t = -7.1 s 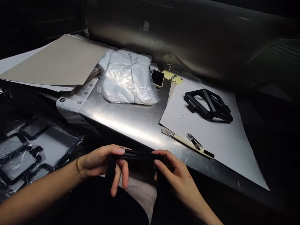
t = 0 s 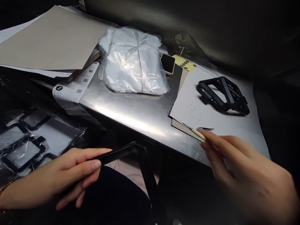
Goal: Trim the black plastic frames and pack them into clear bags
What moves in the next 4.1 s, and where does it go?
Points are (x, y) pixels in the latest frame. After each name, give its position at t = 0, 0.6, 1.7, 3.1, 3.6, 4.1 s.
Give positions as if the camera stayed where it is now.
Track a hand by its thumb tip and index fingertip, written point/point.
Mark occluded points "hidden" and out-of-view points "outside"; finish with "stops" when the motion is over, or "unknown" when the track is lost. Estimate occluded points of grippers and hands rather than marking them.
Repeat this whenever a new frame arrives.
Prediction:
black plastic frame: hidden (121, 155) (117, 155) (118, 163) (105, 156) (92, 150)
cream-handled craft knife: (201, 136) (198, 144) stops
single clear plastic bag: hidden hidden hidden hidden (134, 67) (150, 113)
right hand: (200, 149)/(194, 137) (150, 153)/(140, 151) (141, 150)/(134, 149) (138, 190)/(144, 187) (145, 74)/(145, 70) (144, 109)/(143, 119)

